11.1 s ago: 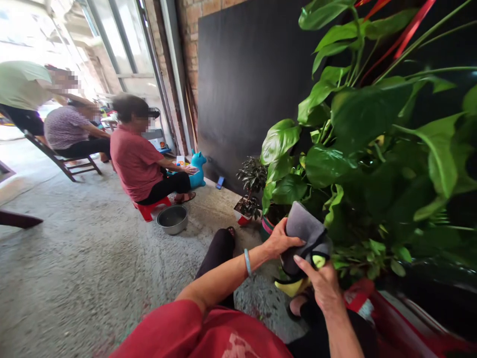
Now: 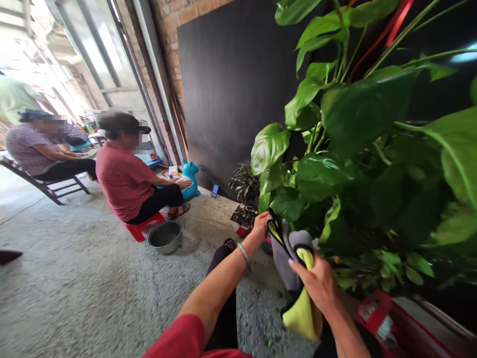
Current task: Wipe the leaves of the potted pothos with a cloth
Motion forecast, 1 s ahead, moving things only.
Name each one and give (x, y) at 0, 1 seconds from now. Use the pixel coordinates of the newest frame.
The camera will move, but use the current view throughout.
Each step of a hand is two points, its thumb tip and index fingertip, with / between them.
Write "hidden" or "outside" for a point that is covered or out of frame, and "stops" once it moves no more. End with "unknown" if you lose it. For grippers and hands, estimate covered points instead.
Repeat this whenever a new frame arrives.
gray and yellow cloth: (296, 273) (311, 244)
right hand: (296, 251)/(304, 250) (312, 238)/(321, 241)

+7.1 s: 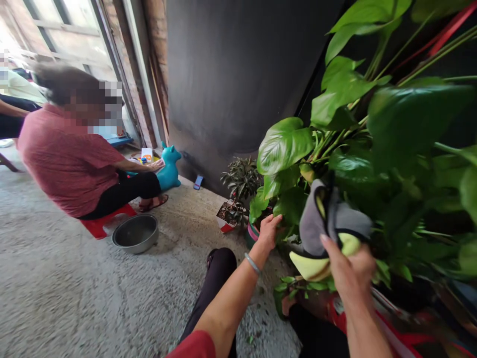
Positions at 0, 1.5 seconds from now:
gray and yellow cloth: (330, 234) (322, 261)
right hand: (323, 242)/(335, 246) (315, 235)/(324, 230)

